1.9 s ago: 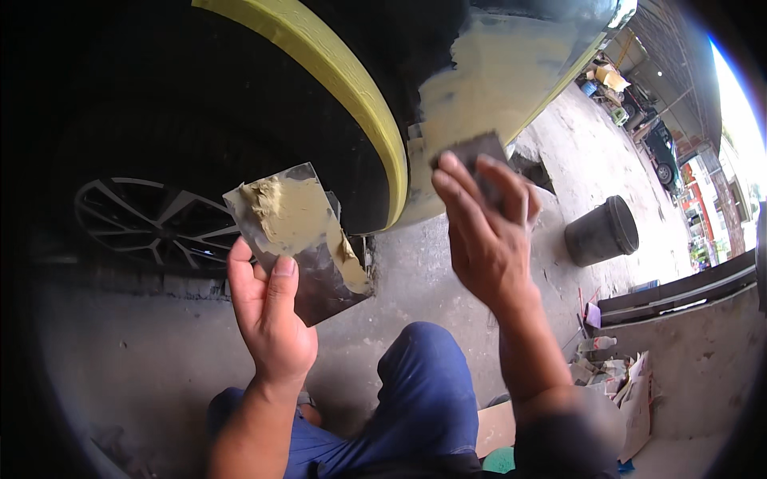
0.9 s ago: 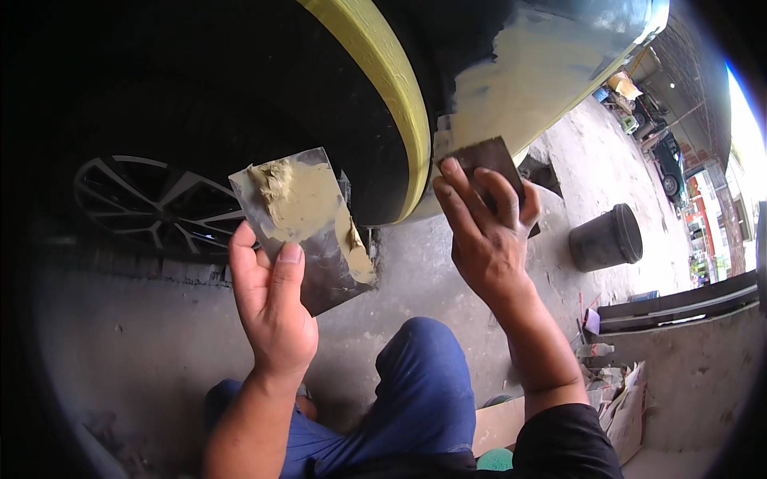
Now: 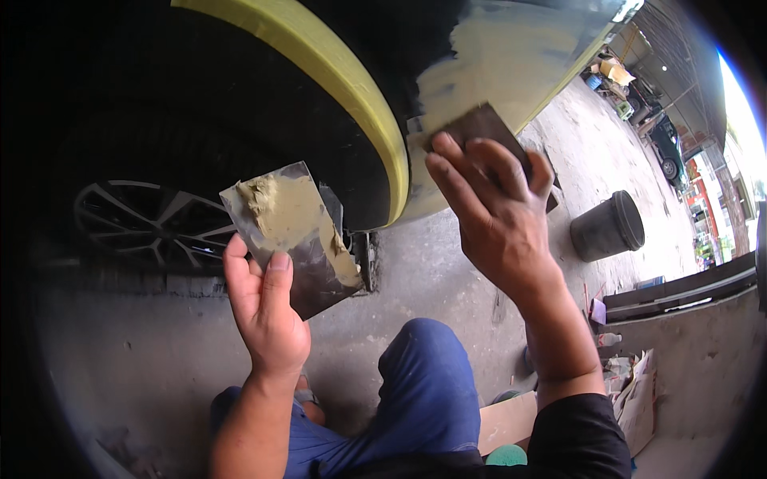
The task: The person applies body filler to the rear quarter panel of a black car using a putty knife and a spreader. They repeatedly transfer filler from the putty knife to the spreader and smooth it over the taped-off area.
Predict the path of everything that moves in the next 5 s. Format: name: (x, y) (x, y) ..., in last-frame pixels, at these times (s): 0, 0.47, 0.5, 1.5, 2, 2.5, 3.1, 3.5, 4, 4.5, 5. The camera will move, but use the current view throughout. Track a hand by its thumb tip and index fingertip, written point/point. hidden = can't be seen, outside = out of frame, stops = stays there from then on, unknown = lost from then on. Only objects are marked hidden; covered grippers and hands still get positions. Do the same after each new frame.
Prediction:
metal putty knife plate with a lump of filler: (292, 239) (315, 243) (310, 248) (384, 299) (324, 304) (276, 298) (271, 310) (242, 316) (238, 318) (225, 318) (257, 321)
flat rectangular metal spreader: (491, 162) (452, 221) (442, 223) (451, 240) (332, 195) (297, 195) (296, 216) (264, 218) (262, 229) (247, 232) (285, 240)
left hand: (275, 255)/(261, 217) (292, 259)/(278, 222) (293, 260)/(281, 224) (354, 309)/(370, 258) (295, 327)/(305, 263) (249, 324)/(253, 256) (247, 324)/(246, 256) (221, 324)/(213, 255) (217, 325)/(208, 257) (204, 313)/(195, 253) (236, 330)/(237, 262)
right hand: (469, 193)/(438, 161) (434, 247)/(426, 222) (431, 253)/(423, 225) (494, 249)/(463, 208) (424, 166)/(466, 135) (405, 167)/(474, 148) (412, 216)/(457, 201) (359, 223)/(399, 173) (360, 236)/(407, 187) (376, 239)/(421, 211) (414, 211)/(449, 193)

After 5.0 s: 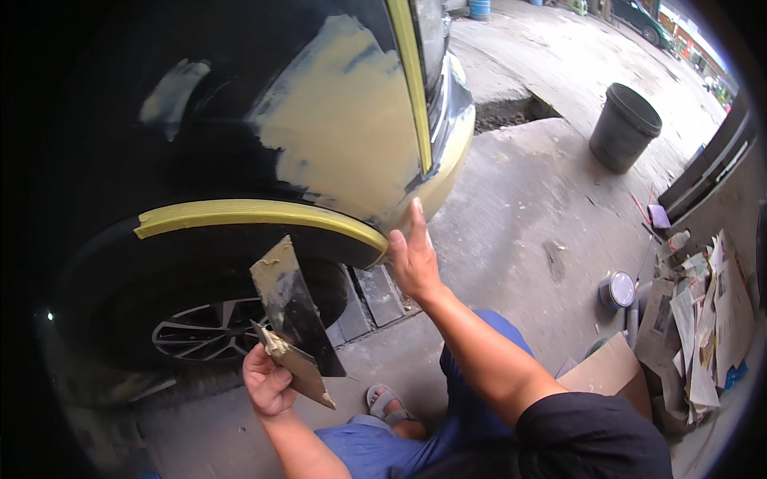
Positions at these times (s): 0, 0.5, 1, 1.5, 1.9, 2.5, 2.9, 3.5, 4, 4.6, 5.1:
metal putty knife plate with a lump of filler: (296, 366) (279, 368) (280, 365) (277, 363) (281, 361) (302, 357) (345, 355) (306, 294) (313, 293) (280, 294) (280, 290)
flat rectangular metal spreader: (294, 307) (274, 313) (276, 308) (272, 305) (278, 304) (307, 301) (332, 296) (339, 272) (342, 269) (331, 126) (315, 135)
left hand: (283, 376)/(269, 333) (268, 374)/(248, 337) (270, 378)/(249, 342) (268, 374)/(243, 338) (271, 372)/(248, 335) (289, 375)/(284, 336) (324, 365)/(327, 321) (306, 312)/(291, 278) (317, 317)/(304, 282) (283, 317)/(265, 287) (283, 312)/(266, 285)
right hand: (391, 234)/(415, 201) (318, 257)/(318, 205) (280, 197)/(257, 128) (275, 212)/(258, 151) (332, 237)/(315, 180) (391, 202)/(404, 163) (357, 286)/(311, 247) (351, 308)/(324, 269) (351, 303)/(326, 293) (335, 165)/(287, 140) (317, 170)/(268, 152)

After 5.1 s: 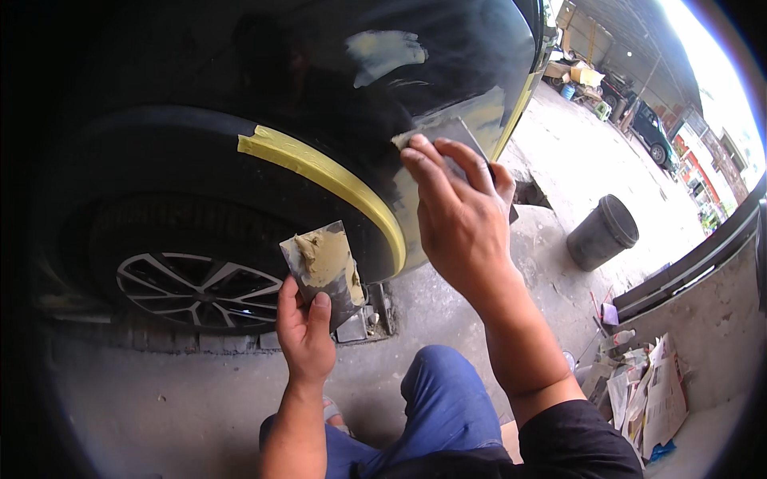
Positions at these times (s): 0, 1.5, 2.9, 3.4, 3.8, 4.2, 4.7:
flat rectangular metal spreader: (453, 165) (459, 223) (466, 204) (471, 183) (468, 158) (463, 159) (476, 181)
right hand: (433, 189)/(411, 154) (438, 250)/(413, 230) (445, 236)/(420, 216) (450, 214)/(420, 195) (446, 191)/(419, 174) (438, 197)/(406, 173) (453, 216)/(425, 192)

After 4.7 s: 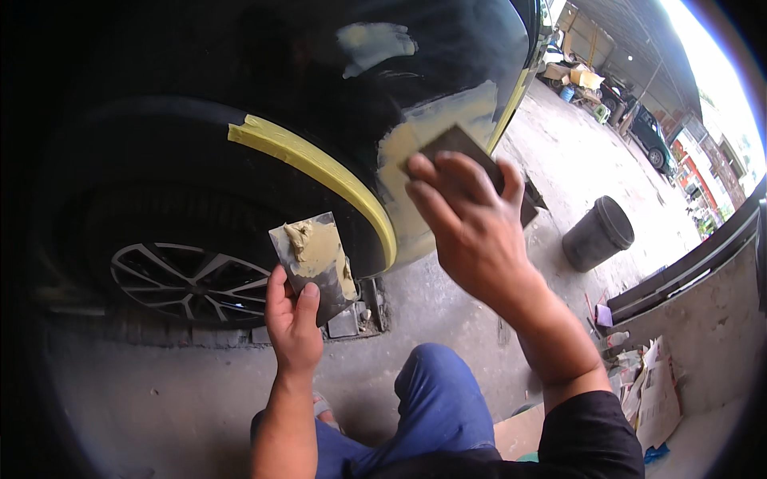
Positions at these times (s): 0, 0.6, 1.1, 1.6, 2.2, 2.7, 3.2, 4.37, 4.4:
metal putty knife plate with a lump of filler: (314, 266) (312, 267) (311, 268) (309, 269) (330, 283) (342, 323) (688, 54) hidden hidden
flat rectangular metal spreader: (469, 175) (470, 180) (462, 198) (469, 201) (386, 303) (460, 334) (689, 407) hidden hidden
right hand: (445, 210)/(416, 185) (442, 217)/(423, 194) (439, 225)/(414, 204) (454, 224)/(434, 203) (392, 339)/(383, 326) (464, 323)/(456, 307) (720, 357)/(651, 294) unknown

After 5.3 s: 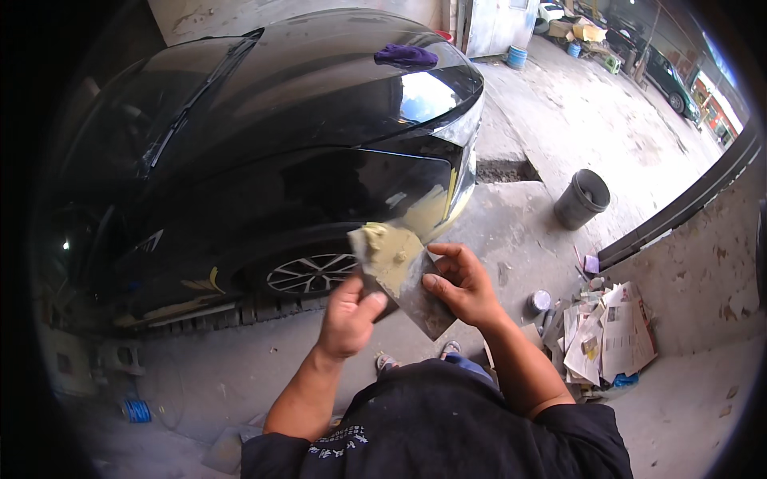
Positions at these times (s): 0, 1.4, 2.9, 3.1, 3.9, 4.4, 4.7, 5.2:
metal putty knife plate with a lump of filler: (381, 261) (324, 307) (267, 337) (231, 338) (183, 373) (165, 355) (152, 374) (150, 397)
flat rectangular metal spreader: (423, 295) (335, 283) (301, 330) (266, 355) (220, 405) (168, 321) (190, 353) (168, 376)
left hand: (382, 299)/(389, 261) (317, 310)/(319, 272) (260, 347)/(269, 314) (229, 361)/(243, 322) (178, 384)/(180, 364) (169, 362)/(150, 369) (155, 380)/(147, 380) (154, 404)/(147, 397)
right hand: (425, 279)/(430, 246) (362, 308)/(336, 291) (302, 318)/(273, 298) (264, 341)/(239, 323) (210, 396)/(201, 390) (158, 311)/(157, 312) (190, 347)/(175, 339) (166, 372)/(154, 365)

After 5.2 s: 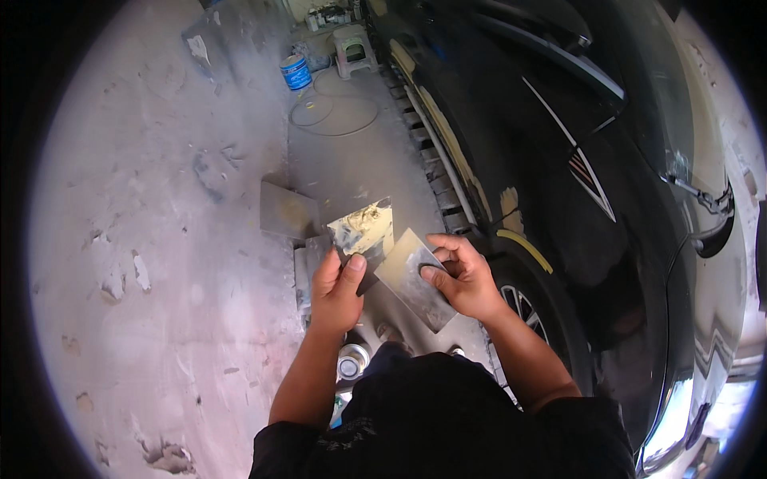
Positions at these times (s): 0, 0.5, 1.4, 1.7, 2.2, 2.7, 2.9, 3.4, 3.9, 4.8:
metal putty knife plate with a lump of filler: (364, 242) (315, 187) (306, 102) (300, 90) (297, 70) (307, 45) (308, 43) (297, 39) (300, 36) (312, 27)
flat rectangular metal spreader: (419, 279) (367, 204) (348, 121) (334, 102) (335, 55) (332, 47) (343, 43) (328, 41) (330, 30) (324, 22)
left hand: (356, 258)/(359, 231) (308, 198)/(314, 181) (309, 108)/(308, 101) (297, 94)/(300, 90) (294, 71)/(295, 67) (306, 45)/(302, 46) (307, 42)/(305, 42) (296, 39)/(295, 38) (299, 36)/(299, 36) (314, 22)/(315, 26)
right hand: (425, 273)/(427, 240) (373, 197)/(377, 168) (350, 110)/(355, 98) (337, 94)/(341, 83) (336, 52)/(343, 41) (338, 51)/(331, 43) (343, 40)/(346, 36) (328, 39)/(332, 36) (331, 27)/(337, 24) (324, 21)/(324, 19)

